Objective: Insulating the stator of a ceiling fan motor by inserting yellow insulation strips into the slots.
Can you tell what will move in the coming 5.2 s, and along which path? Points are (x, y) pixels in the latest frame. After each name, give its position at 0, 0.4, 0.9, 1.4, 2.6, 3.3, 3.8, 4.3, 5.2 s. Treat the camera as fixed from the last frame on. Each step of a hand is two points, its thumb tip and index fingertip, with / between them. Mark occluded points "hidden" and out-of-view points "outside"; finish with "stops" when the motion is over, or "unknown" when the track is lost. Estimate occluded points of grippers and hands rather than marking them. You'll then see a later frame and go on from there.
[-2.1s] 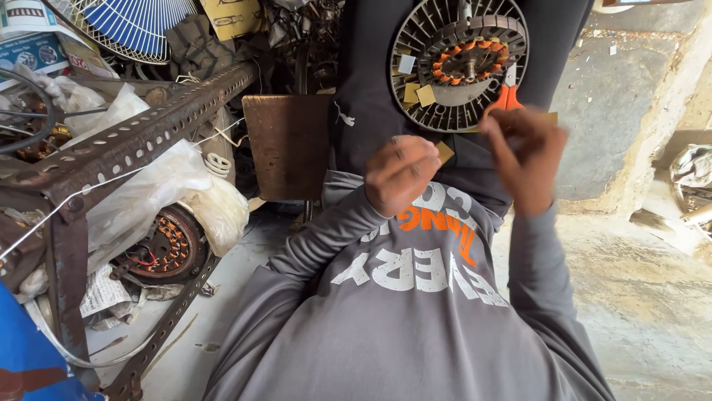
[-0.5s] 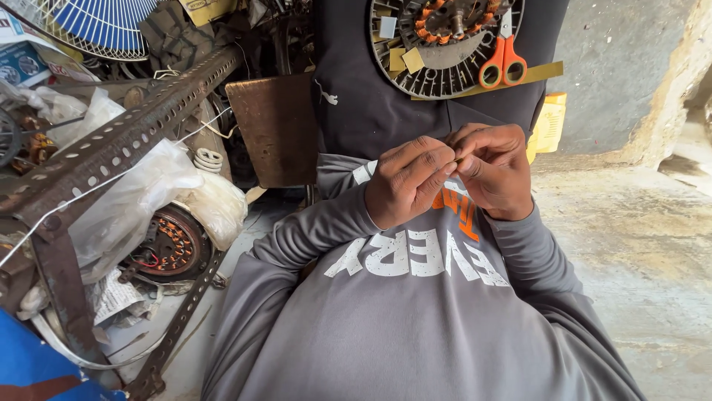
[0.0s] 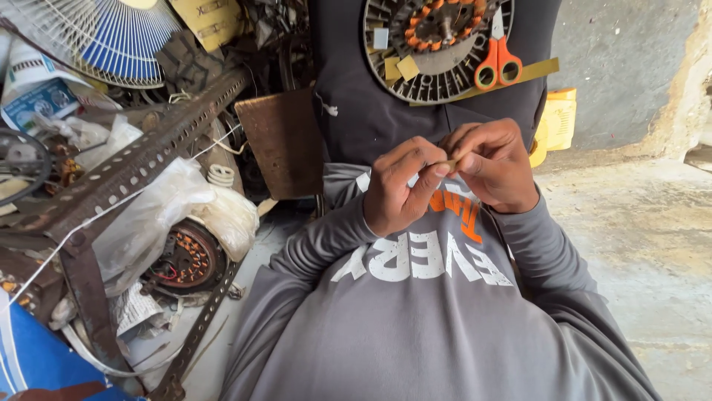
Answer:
small yellow insulation piece: (449, 165) (448, 168) (442, 163) (439, 158) (433, 133) (437, 128) (440, 118) (439, 118) (433, 122)
left hand: (447, 164)/(445, 161) (446, 167)/(442, 160) (440, 161)/(436, 154) (438, 147)/(435, 151) (429, 130)/(425, 130) (434, 128)/(433, 127) (436, 120)/(433, 117) (439, 114)/(435, 117) (427, 123)/(431, 122)
right hand: (462, 160)/(457, 155) (457, 170)/(453, 167) (443, 163)/(445, 161) (452, 151)/(445, 151) (436, 134)/(436, 135) (437, 134)/(438, 133) (438, 123)/(440, 126) (438, 127)/(441, 129) (445, 118)/(443, 113)

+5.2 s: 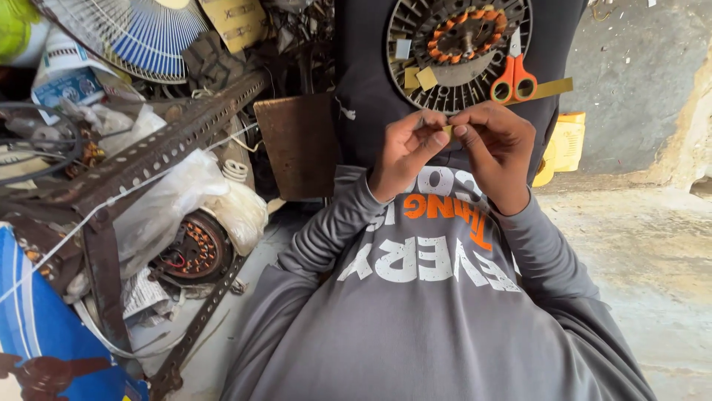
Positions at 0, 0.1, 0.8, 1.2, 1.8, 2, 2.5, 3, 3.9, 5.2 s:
small yellow insulation piece: (447, 130) (447, 130) (458, 149) (459, 153) (464, 166) (465, 170) (459, 177) (453, 182) (449, 169) (444, 149)
left hand: (441, 130)/(445, 131) (443, 134)/(445, 132) (453, 147)/(449, 143) (455, 148)/(452, 143) (461, 158)/(460, 156) (464, 162)/(461, 159) (458, 173)/(455, 166) (453, 180)/(444, 170) (451, 171)/(447, 164) (445, 149)/(441, 144)
right hand: (459, 127)/(457, 122) (456, 129)/(455, 125) (467, 153)/(464, 147) (462, 156)/(463, 147) (468, 167)/(468, 160) (469, 170)/(470, 163) (462, 178)/(464, 171) (455, 185)/(455, 178) (456, 166)/(458, 168) (445, 150)/(443, 150)

